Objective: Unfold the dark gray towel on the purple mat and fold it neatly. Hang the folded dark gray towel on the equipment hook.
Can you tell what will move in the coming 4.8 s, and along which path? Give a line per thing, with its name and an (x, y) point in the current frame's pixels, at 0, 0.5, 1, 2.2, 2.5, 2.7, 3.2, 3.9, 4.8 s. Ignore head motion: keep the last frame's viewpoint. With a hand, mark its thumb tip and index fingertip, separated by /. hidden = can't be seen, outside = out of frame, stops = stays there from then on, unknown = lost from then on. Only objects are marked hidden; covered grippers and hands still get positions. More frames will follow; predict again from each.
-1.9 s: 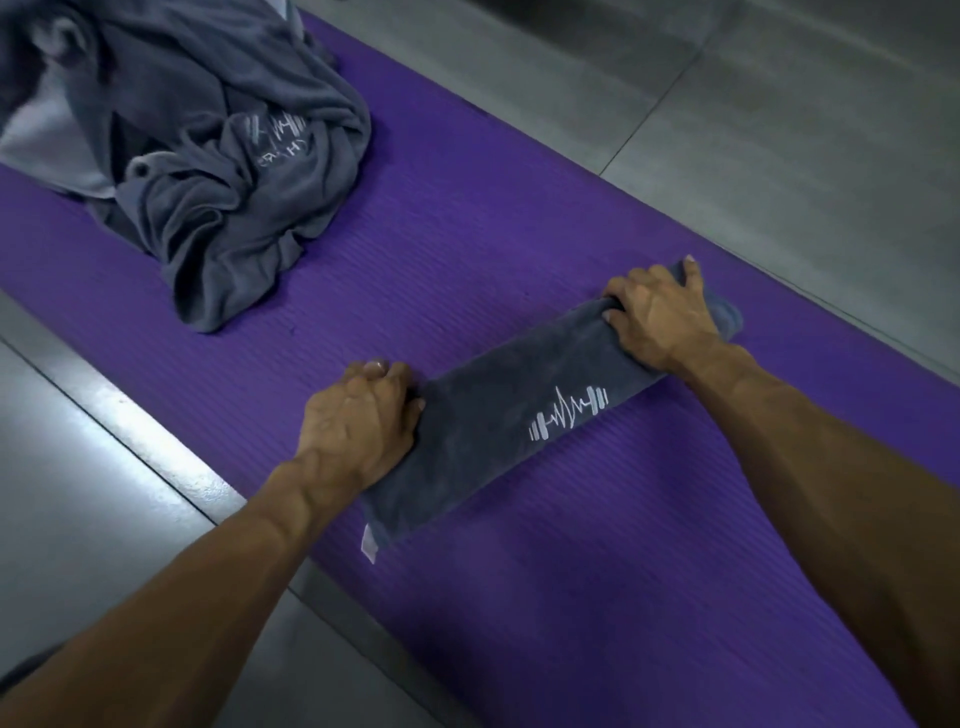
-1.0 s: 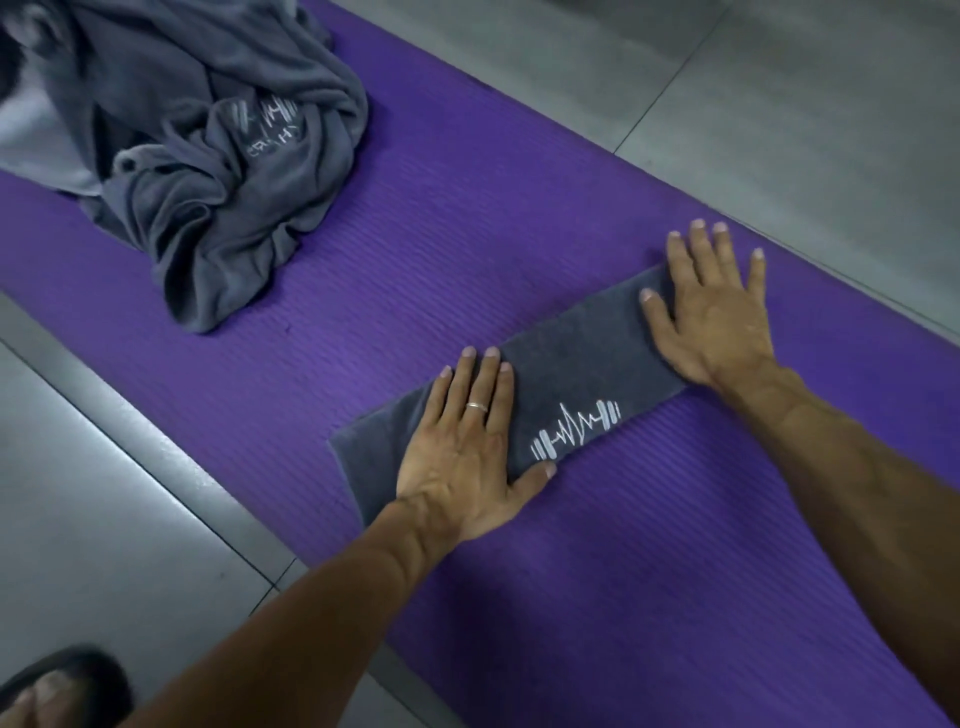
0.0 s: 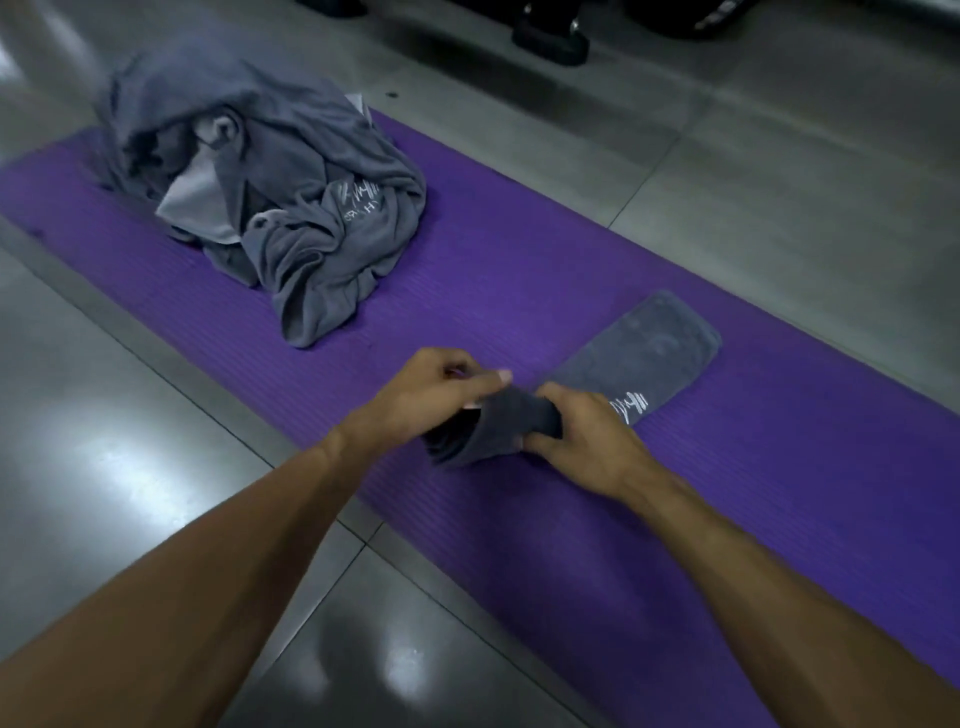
dark gray towel with white logo: (578, 387) (657, 440) (650, 412) (654, 415) (662, 406) (672, 390) (641, 381) hidden hidden
left hand: (508, 375)/(490, 397) (650, 470)/(634, 446) (611, 455)/(587, 441) (627, 505)/(647, 446) (628, 499)/(663, 441) (667, 451)/(674, 395) (607, 370)/(569, 349) unknown
right hand: (518, 437)/(538, 421) (679, 435)/(665, 420) (689, 348)/(692, 354) (669, 427)/(643, 393) (724, 433)/(685, 379) (689, 484)/(683, 388) (636, 393)/(678, 365) unknown

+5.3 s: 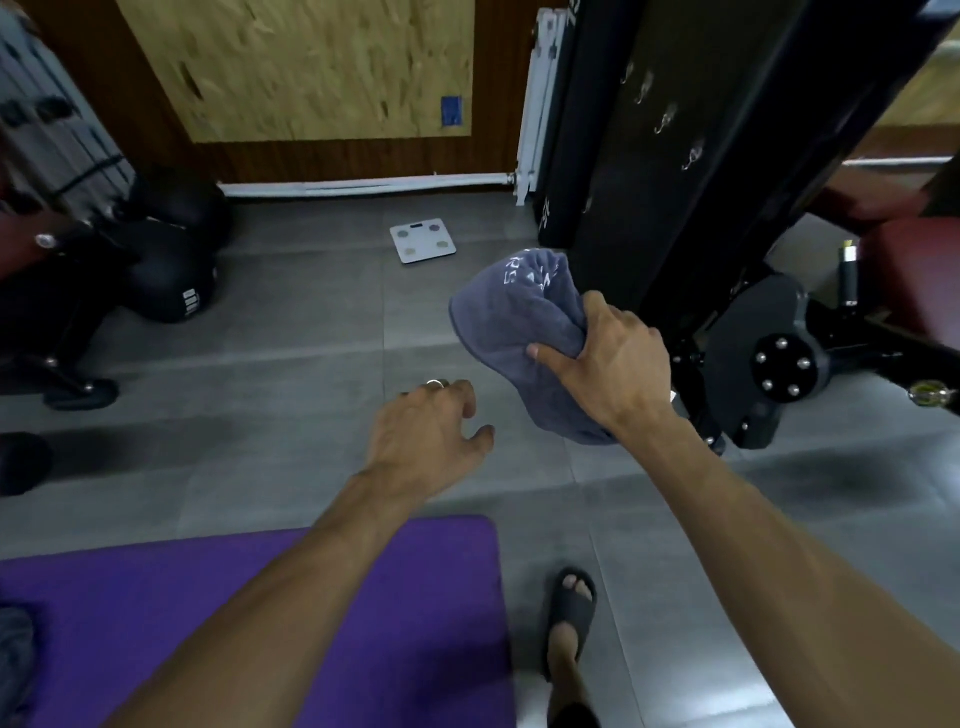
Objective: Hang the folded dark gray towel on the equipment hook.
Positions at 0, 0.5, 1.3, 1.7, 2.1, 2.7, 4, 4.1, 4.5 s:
dark gray towel with white logo: (528, 333) (604, 128) (572, 83) (562, 127) (552, 187) (570, 217) (566, 222) (566, 222) (565, 201)
left hand: (492, 425)/(470, 408) (578, 213)/(560, 211) (568, 92)/(576, 67) (569, 120)/(573, 113) (558, 173)/(561, 175) (579, 206)/(580, 207) (575, 210)/(582, 214) (575, 211)/(582, 214) (568, 192)/(576, 192)
right hand: (531, 338)/(582, 327) (600, 154)/(630, 144) (572, 99)/(577, 104) (573, 123)/(572, 125) (573, 181)/(572, 182) (584, 214)/(583, 211) (578, 219)/(580, 216) (578, 219)/(580, 214) (581, 191)/(584, 197)

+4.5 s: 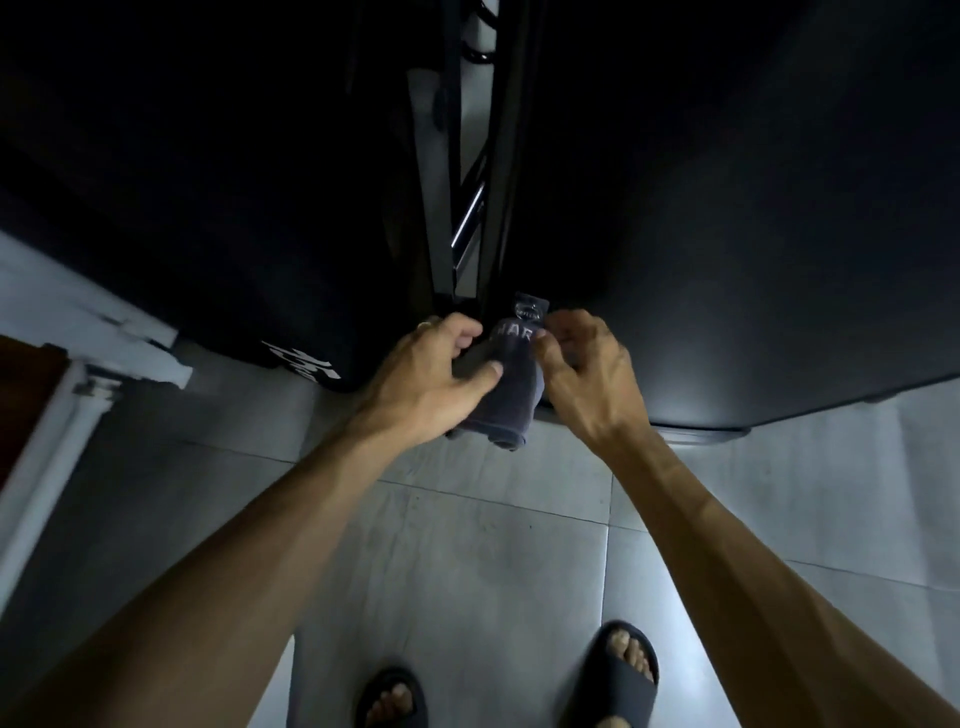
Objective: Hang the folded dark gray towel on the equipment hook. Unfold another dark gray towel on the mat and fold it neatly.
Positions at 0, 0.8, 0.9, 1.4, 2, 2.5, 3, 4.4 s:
dark gray towel with white logo: (507, 384) (643, 516) (643, 516) hidden hidden hidden hidden hidden

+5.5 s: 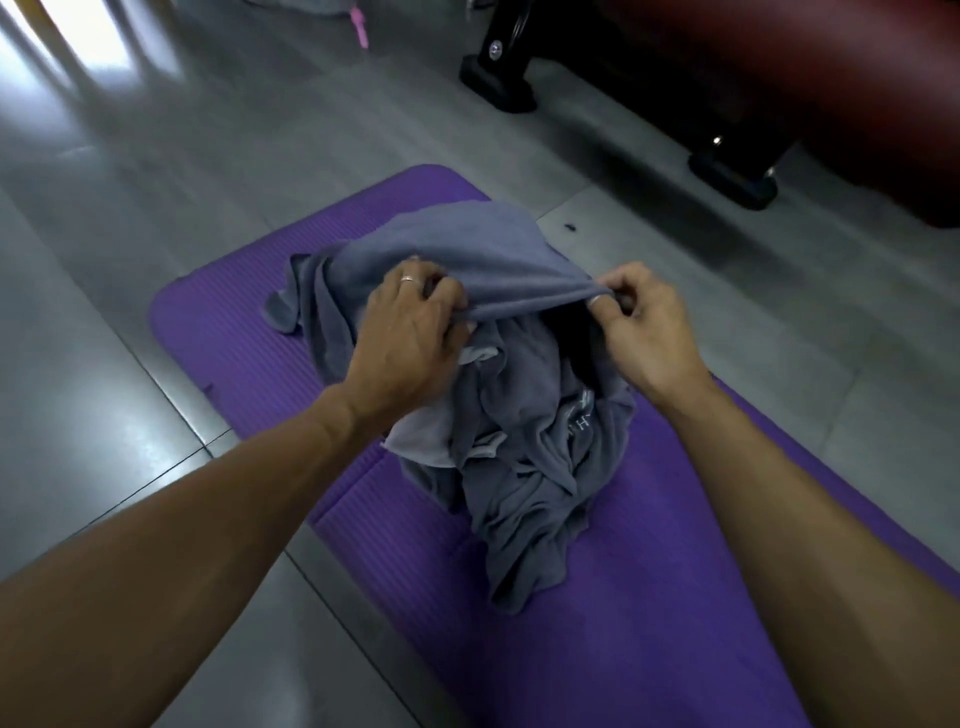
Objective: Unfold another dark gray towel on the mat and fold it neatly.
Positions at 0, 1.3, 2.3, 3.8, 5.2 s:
dark gray towel with white logo: (473, 267) outside outside outside outside
left hand: (464, 317)/(450, 311) (787, 699)/(787, 600) outside outside outside
right hand: (594, 294)/(588, 299) outside/(937, 702) outside outside outside

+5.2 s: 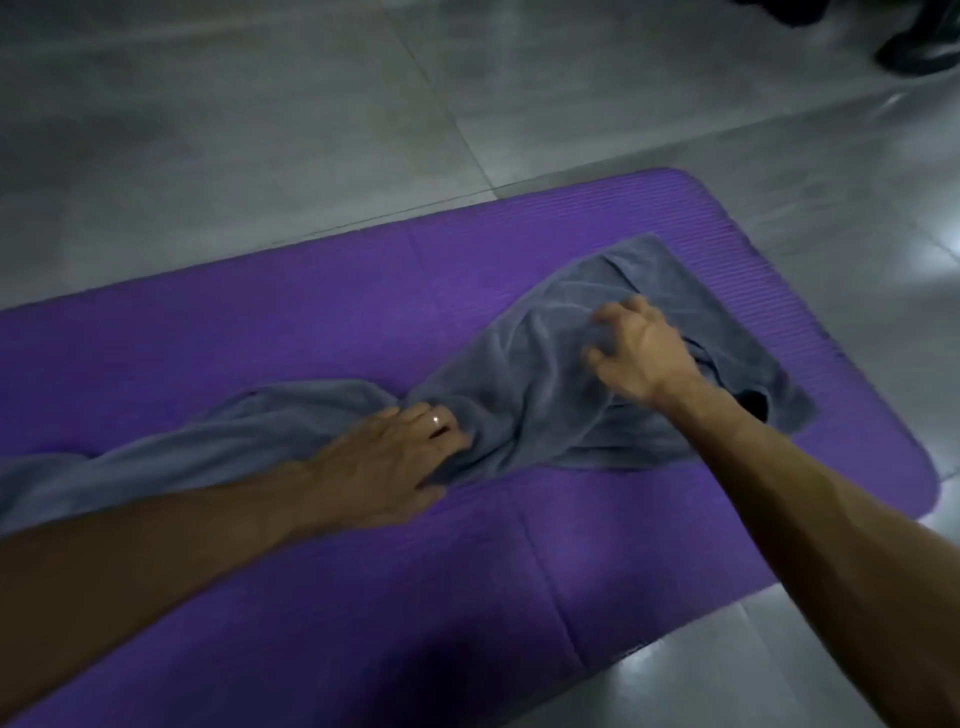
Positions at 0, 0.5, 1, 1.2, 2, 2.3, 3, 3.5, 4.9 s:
dark gray towel with white logo: (487, 405) (392, 440) (384, 443) (354, 460) (227, 459) (172, 500) (76, 584) (107, 560) (359, 439)
left hand: (441, 493)/(460, 447) (198, 520)/(199, 503) (158, 635)/(146, 531) (92, 606)/(111, 573) outside outside outside outside (313, 321)/(321, 306)
right hand: (587, 350)/(596, 322) (374, 441)/(369, 432) (295, 476)/(247, 426) (213, 466)/(200, 470) (112, 404)/(122, 421) (16, 398)/outside outside outside (456, 285)/(442, 277)

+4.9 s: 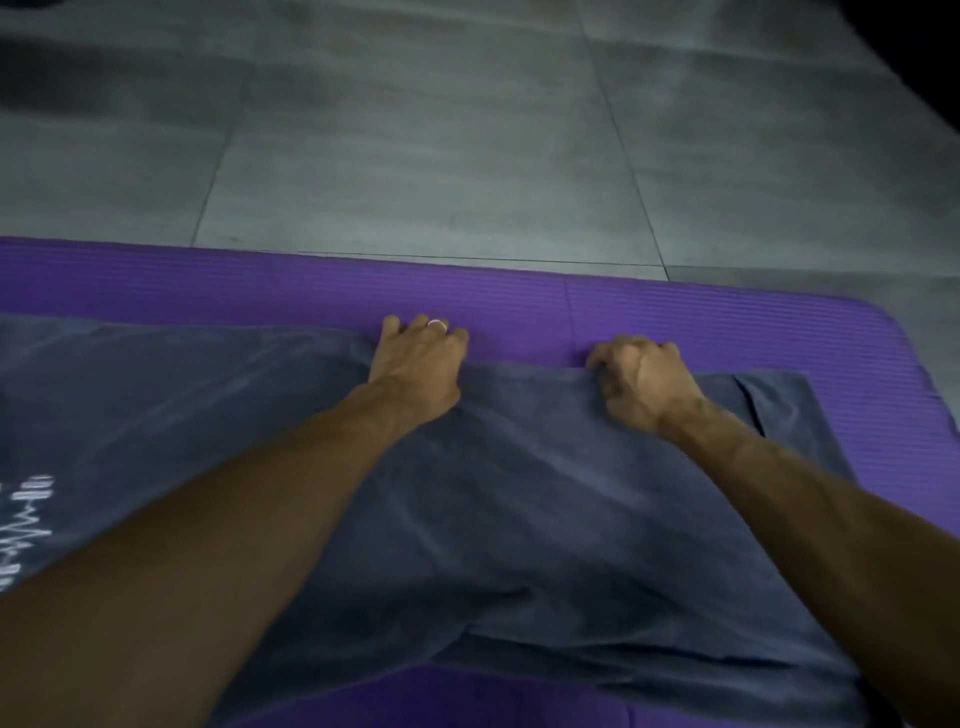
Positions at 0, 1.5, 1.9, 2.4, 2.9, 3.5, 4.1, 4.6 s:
dark gray towel with white logo: (450, 510) (543, 507) (530, 538) (488, 541) (389, 590) (304, 613) (345, 602) (404, 565)
left hand: (444, 362)/(455, 346) (749, 719)/(731, 665) outside/(684, 709) outside/(524, 722) outside outside outside outside/(526, 628)
right hand: (609, 371)/(592, 354) (884, 701)/outside outside outside/(652, 721) outside outside outside outside/(661, 716)

